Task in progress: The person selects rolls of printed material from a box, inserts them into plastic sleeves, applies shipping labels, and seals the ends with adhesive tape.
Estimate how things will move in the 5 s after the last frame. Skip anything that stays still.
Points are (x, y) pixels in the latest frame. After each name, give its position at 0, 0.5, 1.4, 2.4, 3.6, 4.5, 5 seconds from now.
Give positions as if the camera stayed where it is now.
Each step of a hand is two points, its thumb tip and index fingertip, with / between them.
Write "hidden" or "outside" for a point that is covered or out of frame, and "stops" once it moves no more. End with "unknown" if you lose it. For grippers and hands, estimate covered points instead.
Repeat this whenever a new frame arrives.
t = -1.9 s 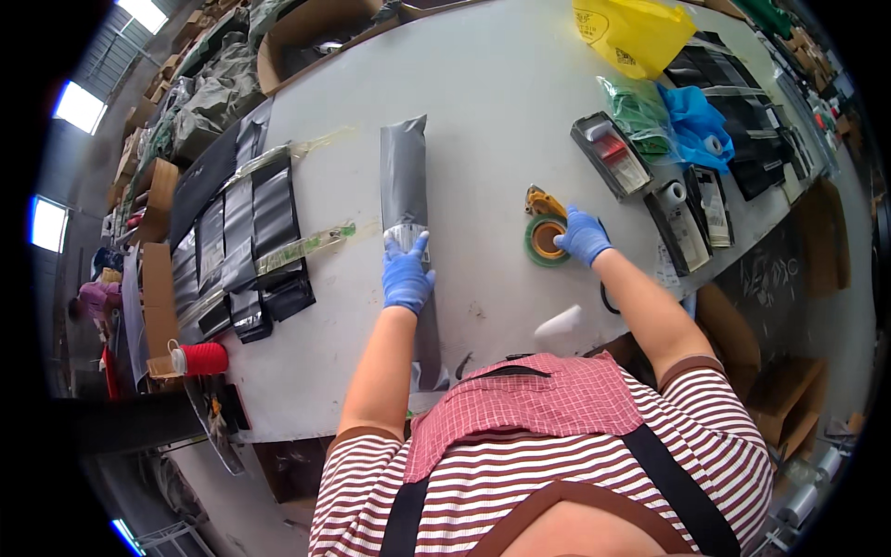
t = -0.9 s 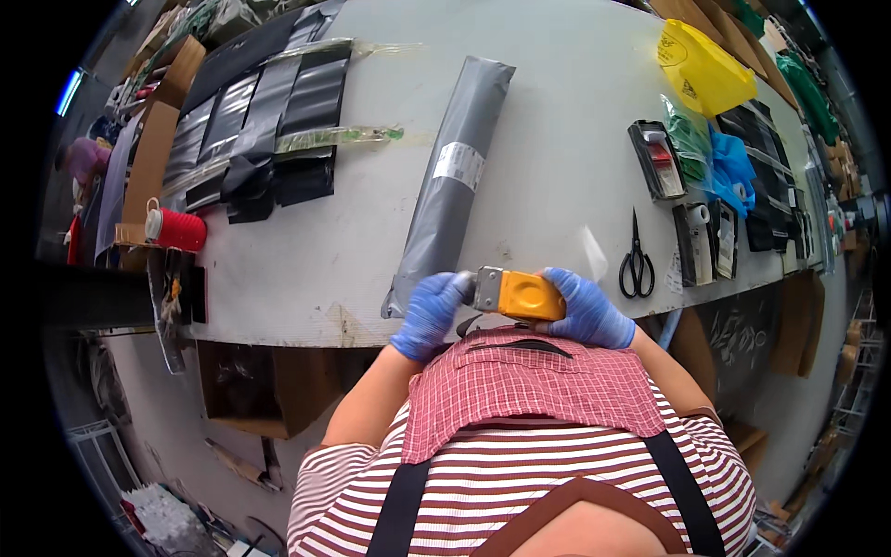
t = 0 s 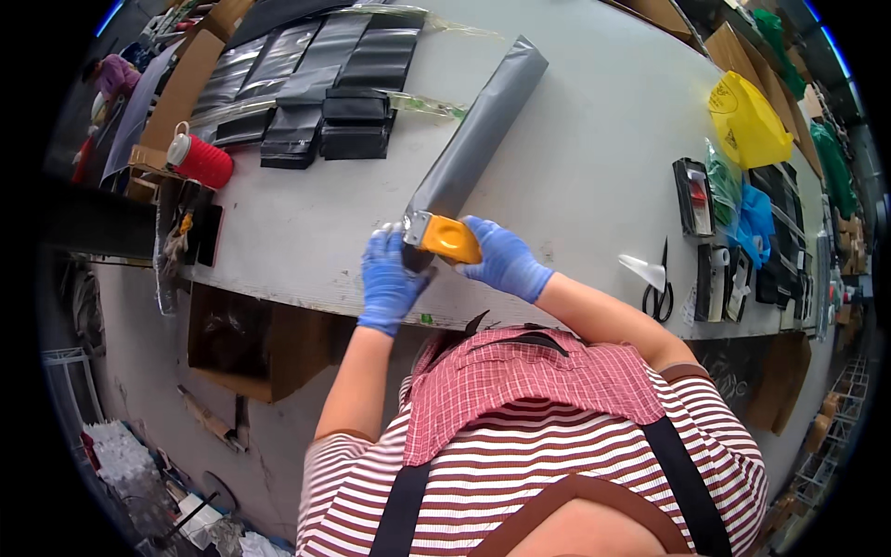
gray wrapped roll with white label: (475, 142) (471, 140) (439, 128) (517, 45) hidden hidden hidden
orange tape dispenser with green tape: (444, 240) (532, 285) (504, 255) (575, 209) stops
slim blue wrapped roll: (667, 355) (667, 355) (667, 355) (667, 355) (667, 355) (660, 348) (615, 387)
printed roll with red characters: hidden hidden hidden hidden (696, 424) (696, 424) (654, 365)
left hand: (418, 261)/(391, 226) (422, 262)/(405, 215) (415, 249)/(391, 201) (496, 20)/(519, 23) (639, 353)/(646, 356) (627, 349)/(628, 350) (625, 353)/(628, 354)
right hand: (463, 269)/(468, 224) (544, 308)/(552, 267) (489, 243)/(495, 232) (580, 114)/(561, 102) (573, 407)/(566, 405) (643, 352)/(652, 347) (618, 328)/(619, 326)

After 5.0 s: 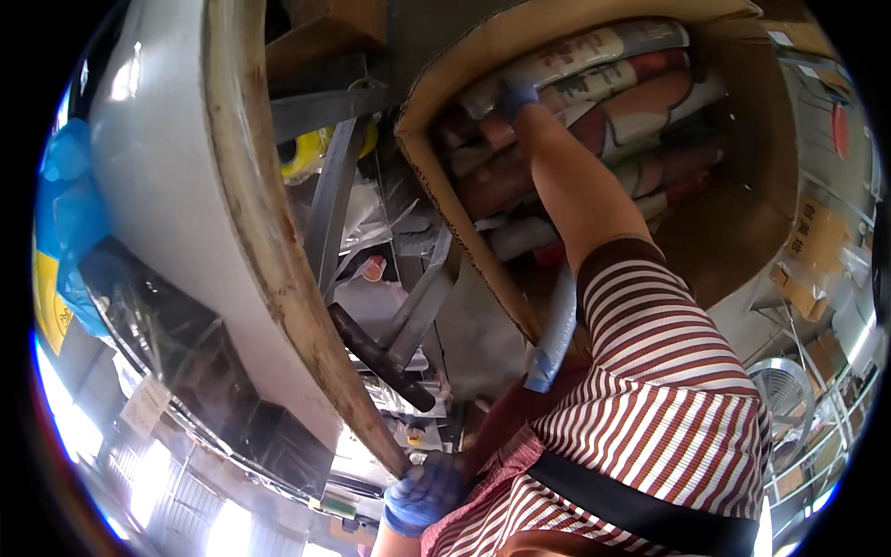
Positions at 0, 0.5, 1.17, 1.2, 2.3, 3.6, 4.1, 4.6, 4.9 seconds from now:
printed roll with red characters: (574, 58) (576, 59) (775, 459) (737, 528) (316, 433) (308, 451) stops
gray plastic mailing sleeve: hidden hidden hidden hidden (327, 523) (328, 517) (325, 511) (325, 539) outside
left hand: (452, 476)/(458, 466) (445, 469)/(446, 456) (457, 463)/(457, 458) (459, 466)/(459, 461) (342, 512)/(338, 508) (362, 505)/(358, 503) (359, 499)/(360, 496) (341, 533)/(337, 531) outside
right hand: (497, 95)/(494, 85) (505, 89)/(514, 74) (778, 413)/(760, 356) (761, 471)/(753, 409) (318, 444)/(302, 431) (354, 480)/(311, 477) (354, 479)/(311, 476) (343, 476)/(299, 473) (334, 473)/(293, 460)

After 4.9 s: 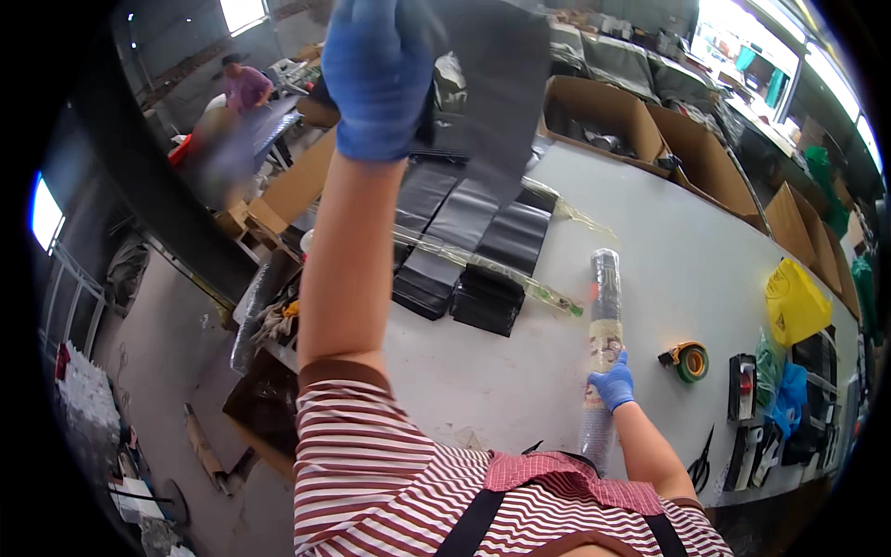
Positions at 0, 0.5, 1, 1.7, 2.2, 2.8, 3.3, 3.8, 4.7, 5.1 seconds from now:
printed roll with red characters: (604, 356) (653, 385) (637, 419) (601, 461) (607, 460) (612, 394) (583, 386) (579, 387) hidden hidden
gray plastic mailing sleeve: (494, 97) (600, 240) (591, 285) (596, 292) (622, 293) (605, 253) (610, 232) (613, 248) (621, 338) (600, 328)
left hand: (416, 12)/outside (560, 309)/(561, 312) (579, 370)/(580, 365) (590, 364)/(587, 358) (565, 367)/(561, 360) (589, 312)/(586, 311) (603, 278)/(597, 266) (568, 298)/(564, 294) (564, 416)/(561, 414) (539, 414)/(533, 410)
right hand: (594, 378)/(626, 348) (648, 416)/(663, 381) (634, 478)/(665, 436) (613, 511)/(637, 473) (617, 506)/(640, 465) (610, 405)/(637, 379) (615, 300)/(620, 300) (607, 318)/(607, 318) (601, 436)/(595, 437) (703, 467)/(699, 465)

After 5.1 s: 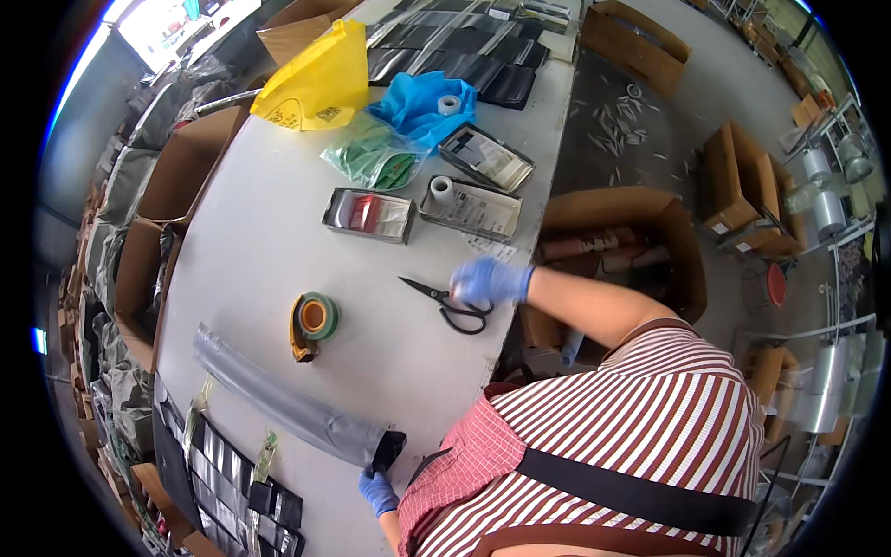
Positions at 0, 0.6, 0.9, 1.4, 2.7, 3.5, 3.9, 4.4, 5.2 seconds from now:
right hand: (465, 291)/(463, 291) (397, 214)/(397, 212) (402, 213)/(403, 214) (404, 211)/(405, 211) (400, 214)/(401, 214) (410, 168)/(406, 165) (410, 157)/(411, 158) (408, 155)/(403, 154) (415, 164)/(411, 158)

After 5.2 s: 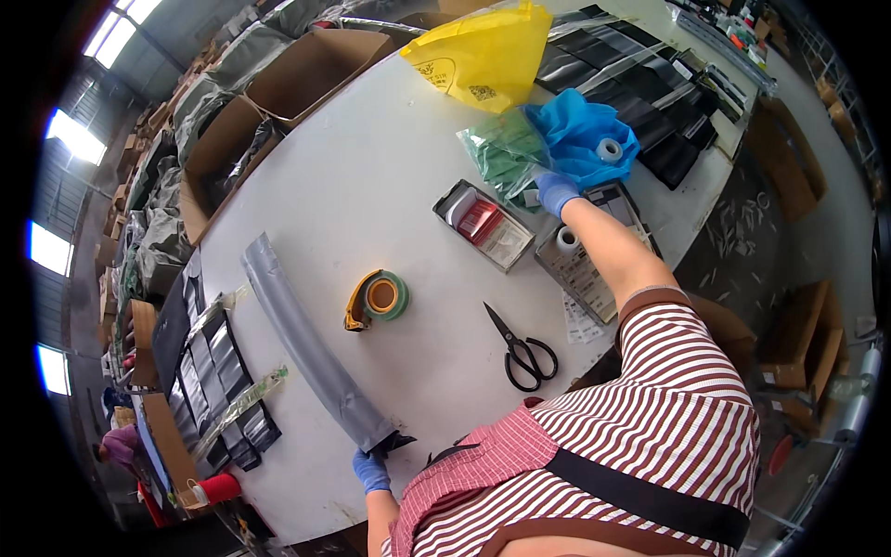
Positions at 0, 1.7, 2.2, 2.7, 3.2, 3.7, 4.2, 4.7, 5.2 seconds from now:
gray plastic mailing sleeve: (309, 354) (302, 357) (306, 367) (310, 365) (318, 374) (318, 374) (314, 372) (305, 373) (320, 359)
left hand: (371, 436)/(378, 445) (372, 431)/(366, 432) (374, 438)/(367, 436) (366, 434)/(361, 425) (374, 432)/(383, 431) (374, 432)/(382, 430) (367, 436)/(371, 423) (367, 446)/(362, 437) (362, 423)/(362, 423)
right hand: (541, 191)/(539, 182) (386, 410)/(382, 407) (379, 422)/(378, 416) (400, 409)/(397, 412) (387, 449)/(383, 439) (412, 459)/(411, 454) (488, 445)/(485, 436) (391, 417)/(389, 415) (388, 400)/(399, 403)

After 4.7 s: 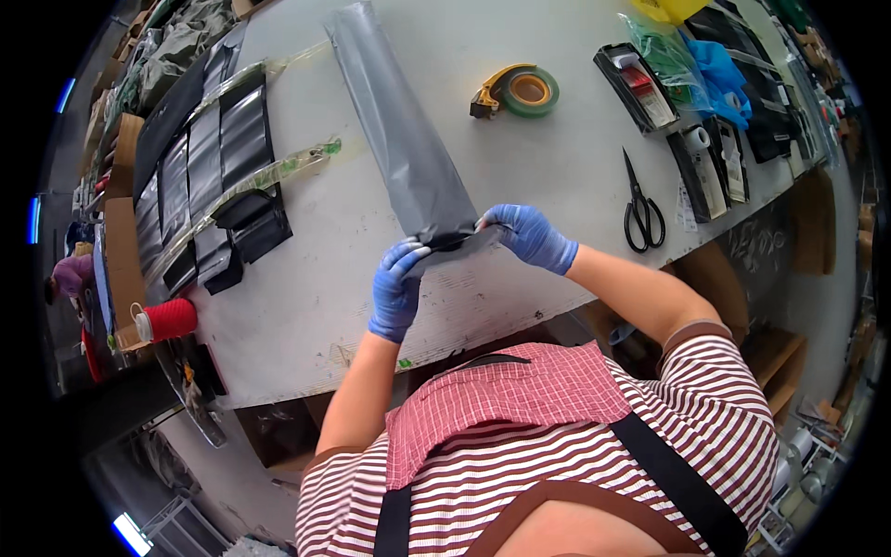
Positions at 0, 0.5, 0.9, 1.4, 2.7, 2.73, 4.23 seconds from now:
gray plastic mailing sleeve: (398, 136) (399, 139) (396, 116) (413, 137) stops
white shipping label: hidden hidden hidden (691, 175) (642, 180) (625, 193) (560, 217)
left hand: (431, 267)/(431, 252) (412, 242)/(407, 244) (446, 210)/(397, 166) (439, 247)/(396, 202) (610, 239)/(601, 203) (612, 240)/(604, 208) (575, 259)/(569, 243)
right hand: (486, 231)/(482, 229) (467, 217)/(476, 226) (505, 241)/(502, 232) (699, 188)/(700, 188) (653, 221)/(647, 207) (645, 227)/(638, 212) (585, 246)/(572, 246)

